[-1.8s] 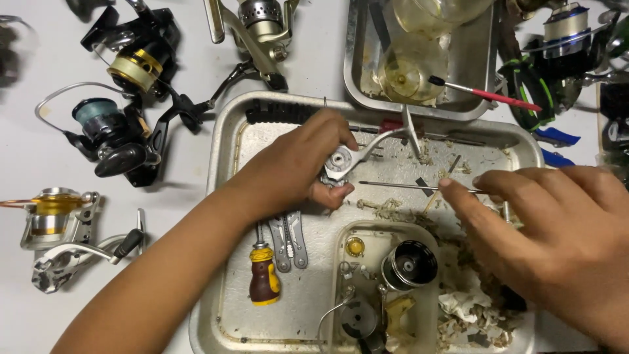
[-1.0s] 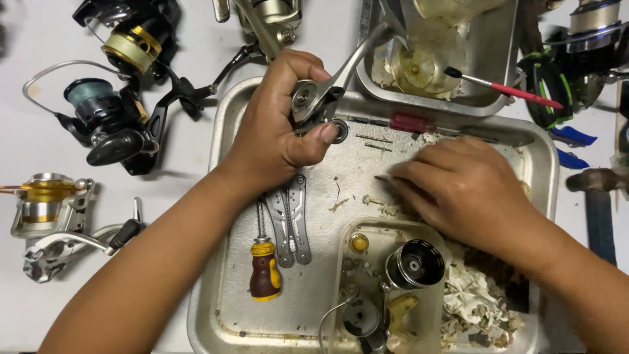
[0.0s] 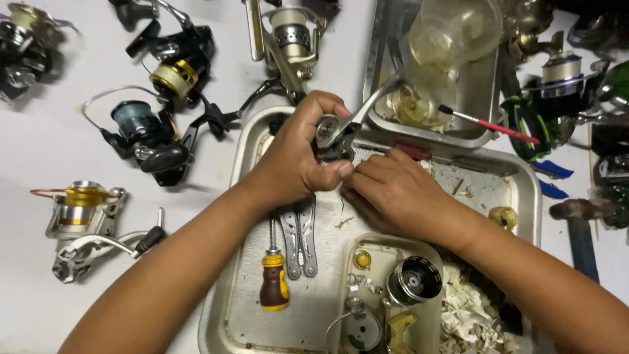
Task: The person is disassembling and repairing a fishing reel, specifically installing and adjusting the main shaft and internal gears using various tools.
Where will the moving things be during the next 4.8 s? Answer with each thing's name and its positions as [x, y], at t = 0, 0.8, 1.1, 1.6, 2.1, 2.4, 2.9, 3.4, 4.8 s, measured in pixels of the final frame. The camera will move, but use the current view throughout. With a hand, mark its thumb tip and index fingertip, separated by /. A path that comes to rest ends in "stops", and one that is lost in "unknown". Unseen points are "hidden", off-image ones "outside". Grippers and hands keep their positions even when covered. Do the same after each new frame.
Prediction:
silver fishing reel body: [336, 135] [348, 140] [346, 136] [344, 133] [341, 130] [339, 130] [338, 130] [342, 135] [344, 135]
black and green reel spool: [415, 280] [415, 280] [415, 280] [482, 285] [475, 308] [459, 311] hidden hidden hidden
left hand: [346, 165]/[345, 118] [363, 168]/[359, 124] [362, 162]/[358, 115] [360, 156]/[354, 112] [361, 148]/[350, 120] [358, 146]/[345, 118] [360, 148]/[349, 120] [362, 155]/[348, 116] [364, 160]/[345, 118]
right hand: [348, 193]/[350, 186] [398, 206]/[384, 197] [425, 317]/[410, 243] [490, 330]/[496, 256] [463, 340]/[479, 288] outside/[461, 288] [398, 280]/[409, 290] [402, 280]/[389, 277] [367, 266]/[373, 266]

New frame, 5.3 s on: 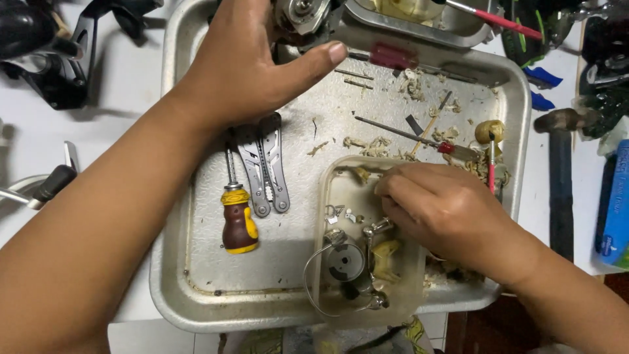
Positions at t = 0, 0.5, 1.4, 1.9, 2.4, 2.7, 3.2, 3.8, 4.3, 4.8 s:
small round gold reel part: [362, 175] [352, 174] [367, 228] [353, 221] stops
right hand: [381, 196]/[386, 195] [380, 188]/[376, 173] [375, 241]/[361, 216] [478, 166]/[461, 160] [478, 173]/[460, 167] [414, 199]/[418, 188] [401, 208]/[393, 200] [407, 180]/[412, 173] [366, 229]/[370, 223] [376, 224]/[371, 217]

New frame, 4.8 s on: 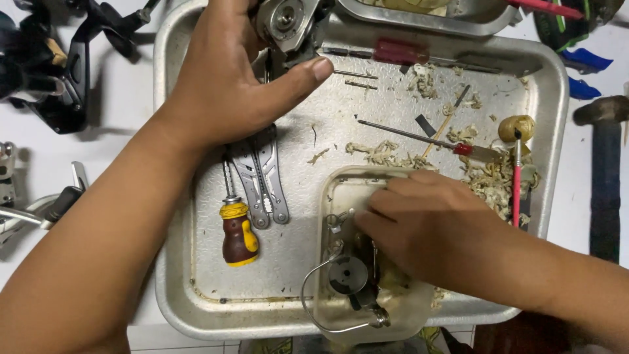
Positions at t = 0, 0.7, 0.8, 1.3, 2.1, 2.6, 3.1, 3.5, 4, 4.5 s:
silver fishing reel body: [292, 24] [293, 22] [291, 21] [293, 22] [289, 16] outside outside outside outside outside
left hand: [324, 60]/outside [327, 60]/outside [326, 59]/outside [326, 63]/outside [322, 55]/outside [295, 8]/outside outside outside outside outside
right hand: [380, 233]/[374, 226] [357, 227]/[376, 239] [361, 221]/[365, 228] [373, 223]/[375, 213] [511, 186]/[514, 157] [528, 153]/[537, 139] [507, 165]/[511, 149] [506, 160]/[509, 149] stops

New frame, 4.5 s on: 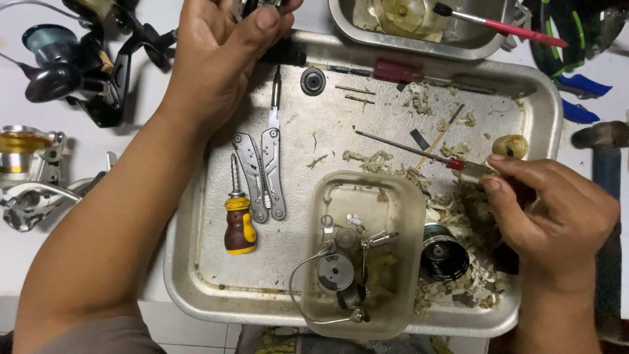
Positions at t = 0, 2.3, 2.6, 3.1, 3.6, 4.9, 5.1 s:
silver fishing reel body: [258, 7] hidden [310, 31] [350, 51] [379, 108] [377, 112] [346, 50]
right hand: [486, 173]/[496, 164] [487, 162]/[492, 152] [488, 156]/[492, 147] [469, 97]/[475, 63] [405, 115]/[401, 78] [389, 124]/[383, 107] [400, 73]/[393, 32]

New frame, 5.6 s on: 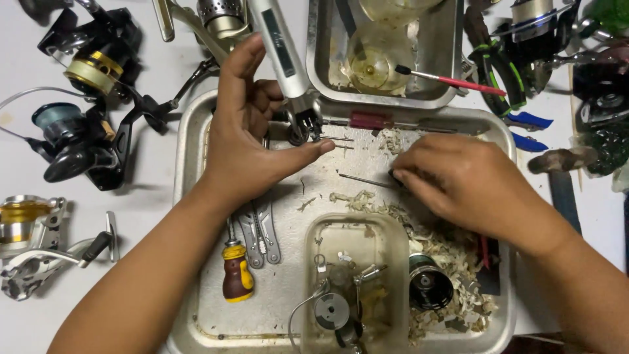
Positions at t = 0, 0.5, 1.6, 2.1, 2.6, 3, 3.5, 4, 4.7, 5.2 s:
silver fishing reel body: [301, 110] [296, 104] [305, 114] [304, 114] [302, 114] [291, 101] [285, 93] [283, 93] [291, 98] [293, 100]
translucent plastic tub of reel parts: [356, 288] [359, 277] hidden [464, 202] [347, 288] [344, 274] stops
clump of dirty tissue scraps: [359, 202] [359, 202] [359, 202] [359, 202] [359, 202] [359, 202] [359, 202] [359, 202] [399, 192] hidden
left hand: [330, 147]/[265, 39] [326, 139]/[257, 37] [332, 144]/[273, 87] unknown
right hand: [399, 176]/[395, 169] [383, 227]/[372, 216] unknown

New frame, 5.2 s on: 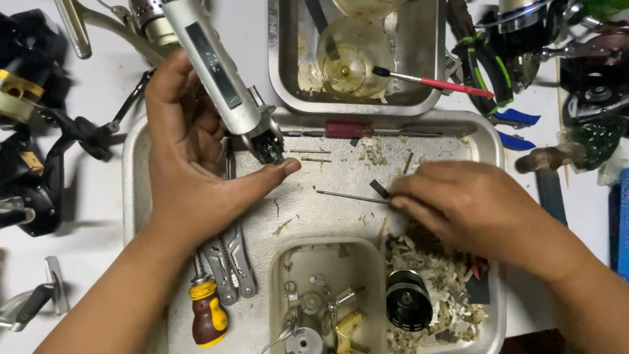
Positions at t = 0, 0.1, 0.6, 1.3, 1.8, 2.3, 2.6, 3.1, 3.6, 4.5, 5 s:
silver fishing reel body: [255, 130] [261, 132] [265, 125] [230, 105] [228, 103] [228, 105] [229, 107] [230, 111] [226, 110] [230, 112] [232, 109]
long screwdriver with red and clear handle: [374, 200] [374, 200] [374, 200] [374, 200] [374, 200] [374, 200] [374, 200] [340, 193] [338, 191] [447, 167] [460, 166]
left hand: [292, 166]/[193, 51] [292, 170]/[195, 54] [297, 169]/[220, 50] [277, 138]/[157, 30] [274, 138]/[156, 32] [276, 141]/[160, 34] [276, 142]/[160, 37] [277, 146]/[161, 38] [274, 144]/[154, 35] [277, 143]/[168, 37] [276, 146]/[169, 41]
right hand: [398, 208]/[395, 200] [387, 179]/[390, 169] [318, 179]/[330, 188] [373, 188]/[376, 189] [361, 188]/[341, 177] [342, 193]/[339, 190] [328, 196]/[319, 190] [348, 212]/[346, 204] [347, 209]/[349, 205] [508, 149]/[507, 142] [562, 132]/[557, 126]

